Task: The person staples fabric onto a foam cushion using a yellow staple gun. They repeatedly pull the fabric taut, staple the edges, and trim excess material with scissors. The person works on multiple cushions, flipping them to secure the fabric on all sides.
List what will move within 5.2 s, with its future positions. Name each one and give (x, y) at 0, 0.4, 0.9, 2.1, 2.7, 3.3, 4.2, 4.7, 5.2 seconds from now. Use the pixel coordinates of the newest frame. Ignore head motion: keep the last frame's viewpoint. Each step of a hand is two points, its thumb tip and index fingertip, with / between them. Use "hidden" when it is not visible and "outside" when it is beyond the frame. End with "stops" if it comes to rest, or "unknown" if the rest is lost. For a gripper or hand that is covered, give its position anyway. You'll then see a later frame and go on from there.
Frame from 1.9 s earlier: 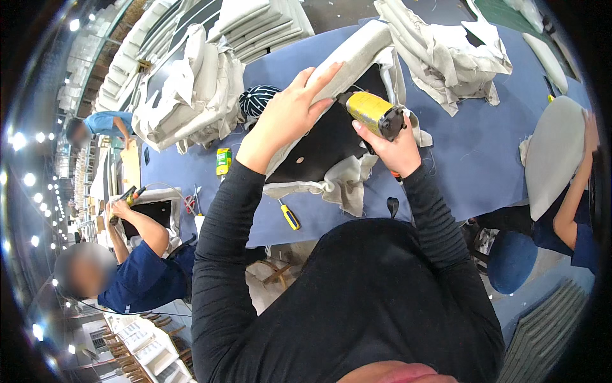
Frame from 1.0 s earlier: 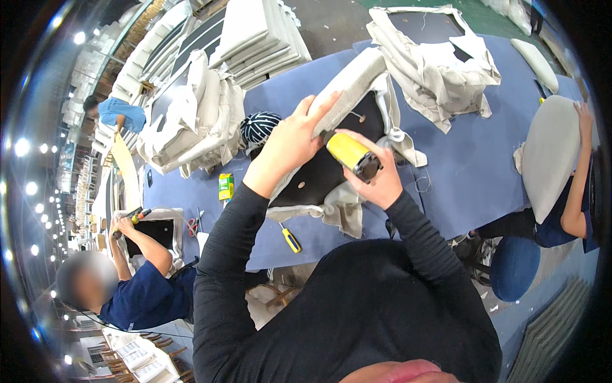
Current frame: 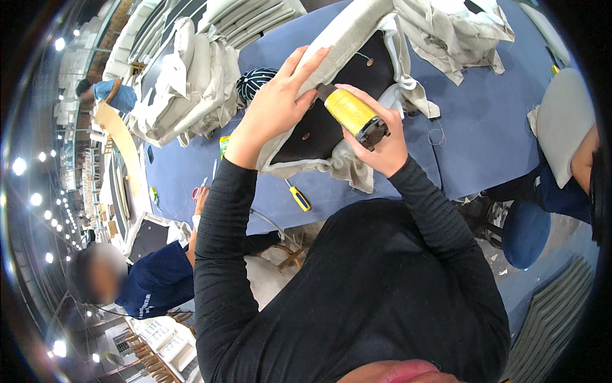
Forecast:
beige fabric seat cushion with black base: (335, 101) (339, 93) (335, 89) (334, 92) (335, 95) (331, 96) (337, 94) (320, 111) (319, 108)
yellow pneumatic staple gun: (354, 115) (346, 106) (343, 120) (333, 132) (338, 134) (321, 148) (312, 163) (415, 146) (380, 132)
left hand: (312, 93)/(326, 48) (312, 92)/(325, 43) (301, 102)/(320, 49) (293, 114)/(314, 58) (290, 122)/(293, 82) (284, 130)/(293, 80) (276, 140)/(298, 80) (293, 142)/(289, 94) (283, 85)/(290, 60)
right hand: (347, 133)/(341, 88) (343, 123)/(335, 80) (338, 134)/(328, 91) (332, 148)/(320, 106) (335, 150)/(324, 111) (322, 163)/(309, 116) (314, 176)/(295, 132) (419, 156)/(417, 129) (371, 143)/(371, 131)

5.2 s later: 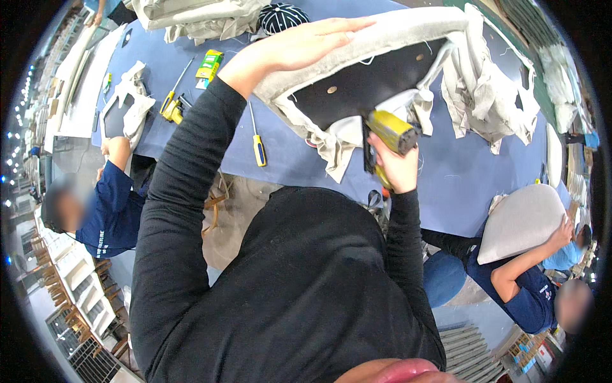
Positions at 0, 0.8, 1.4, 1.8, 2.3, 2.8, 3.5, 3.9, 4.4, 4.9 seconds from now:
beige fabric seat cushion with black base: (361, 81) (354, 83) (405, 114) (420, 93) (441, 110) (431, 96) (432, 96) (433, 96) (432, 93) (430, 88)
yellow pneumatic staple gun: (388, 136) (407, 157) (413, 196) stops
yellow-handled staple remover screwdriver: (258, 146) (258, 146) (258, 146) (258, 146) (284, 133) (400, 127) (401, 119) stops
left hand: (350, 38)/(368, 23) (328, 57)/(343, 36) (341, 110)/(390, 76) (264, 105)/(252, 88) (286, 130)/(289, 118) (394, 137)/(403, 124) (394, 128)/(401, 115) stops
right hand: (372, 139)/(377, 129) (398, 161)/(410, 144) (430, 120)/(458, 98) (456, 96)/(485, 85) (481, 131)/(496, 123) (465, 125)/(485, 103) (467, 122)/(486, 100) (467, 122)/(486, 102) (464, 114)/(483, 92) (463, 111)/(482, 90)

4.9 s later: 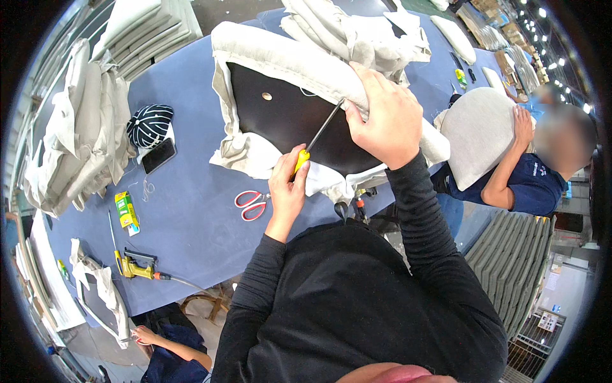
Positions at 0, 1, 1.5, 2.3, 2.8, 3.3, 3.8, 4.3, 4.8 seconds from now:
beige fabric seat cushion with black base: (306, 110) (310, 111) (309, 111) (313, 115) (316, 121) (332, 134) (337, 132) (331, 130) (322, 146)
yellow-handled staple remover screwdriver: (304, 156) (301, 143) (307, 145) (303, 150) (310, 156) (308, 156) (303, 157) (247, 159) (239, 273)
left hand: (306, 163)/(302, 147) (306, 149)/(297, 139) (312, 151)/(307, 139) (306, 151)/(297, 146) (311, 163)/(305, 152) (304, 158)/(296, 150) (292, 158)/(287, 147) (243, 146)/(232, 146) (222, 270)/(226, 265)
right hand: (352, 105)/(357, 68) (360, 108)/(360, 68) (358, 108)/(359, 68) (362, 117)/(363, 69) (358, 122)/(360, 75) (383, 115)/(372, 85) (379, 86)/(360, 84) (365, 74)/(346, 68) (358, 97)/(341, 82)

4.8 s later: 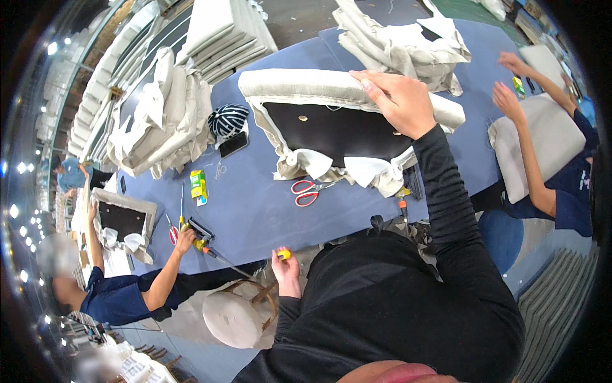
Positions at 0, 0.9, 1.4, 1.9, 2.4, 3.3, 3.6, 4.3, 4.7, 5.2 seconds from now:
beige fabric seat cushion with black base: (342, 126) (312, 128) (311, 131) (305, 138) (303, 135) (288, 135) (297, 132) (342, 121) (383, 140) (368, 132)
yellow pneumatic staple gun: (407, 188) (408, 173) (397, 163) (334, 151) (328, 149) (403, 167) (390, 189) stops
yellow-handled staple remover screwdriver: (284, 254) (262, 226) (262, 226) (262, 226) (262, 226) (262, 226) (262, 226) (262, 226) (257, 204) (340, 136)
left hand: (271, 250)/(276, 246) (304, 117)/(279, 96) (301, 115)/(294, 82) (297, 123)/(299, 79) (292, 126)/(298, 81) (269, 116)/(260, 85) (284, 109)/(277, 77) (253, 183)/(238, 177) (259, 204)/(256, 200) (339, 144)/(333, 131)
right hand: (366, 85)/(356, 76) (384, 169)/(390, 150) (391, 170)/(396, 162) (323, 165)/(326, 151) (319, 167)/(324, 154) (390, 180)/(400, 164) (374, 151)/(378, 130) (376, 110)/(386, 78) (421, 145)/(432, 116) (409, 163)/(419, 102)

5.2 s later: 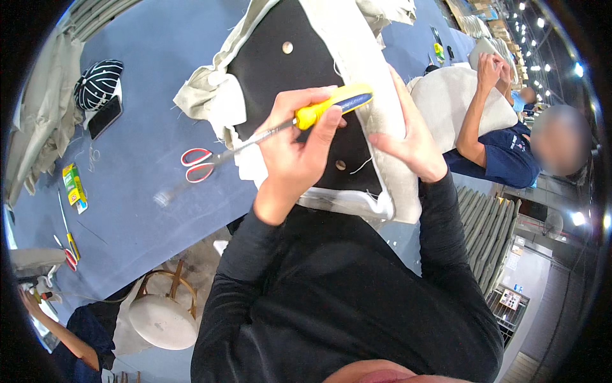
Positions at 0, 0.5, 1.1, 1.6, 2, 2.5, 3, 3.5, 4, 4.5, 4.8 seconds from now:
beige fabric seat cushion with black base: (311, 91) (304, 99) (304, 92) (289, 112) (267, 115) (283, 169) (263, 125) (264, 126) (262, 120) (257, 122) (255, 125)
yellow-handled staple remover screwdriver: (320, 111) (325, 122) (197, 181) (162, 220) (112, 227) (120, 240) stops
left hand: (311, 121)/(296, 97) (298, 137)/(292, 108) (226, 164)/(231, 128) (154, 207)/(149, 213) (130, 212)/(129, 213) (178, 185)/(176, 171) (204, 173)/(179, 146) (205, 138)/(188, 121) (211, 147)/(193, 127) (212, 146)/(194, 126) (181, 132)/(165, 129)
right hand: (372, 139)/(386, 66) (370, 142)/(380, 65) (366, 138)/(376, 67) (370, 126)/(377, 58) (385, 133)/(358, 63) (366, 120)/(362, 94) (360, 137)/(340, 134) (347, 175)/(330, 174) (327, 81)/(312, 82) (307, 48)/(298, 58) (321, 114)/(318, 115)

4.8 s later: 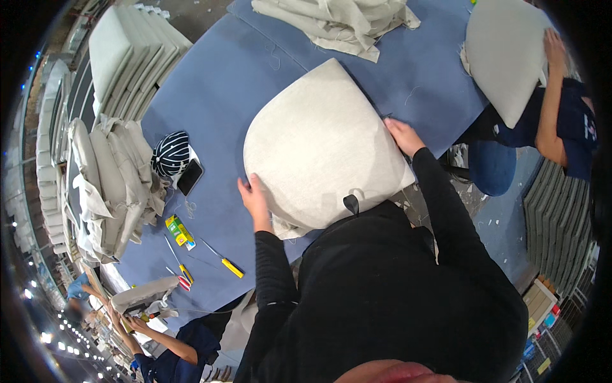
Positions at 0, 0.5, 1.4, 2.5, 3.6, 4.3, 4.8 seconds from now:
beige fabric seat cushion with black base: (325, 148) (334, 138) (296, 176) (253, 186) (306, 200) (330, 214) (342, 223)
yellow pneumatic staple gun: (394, 143) (394, 143) (394, 143) (394, 143) (410, 167) (425, 177) (445, 211)
left hand: (260, 173)/(246, 171) (305, 218)/(298, 208) (209, 172)/(194, 172) (202, 171)/(164, 126) (293, 73)/(338, 72) (363, 116)/(381, 55) (364, 137)/(409, 71)
right hand: (382, 119)/(383, 117) (364, 79)/(379, 68) (338, 105)/(353, 80) (382, 144)/(386, 130) (389, 176)/(398, 140) (399, 180)/(411, 135) (416, 205)/(439, 155)

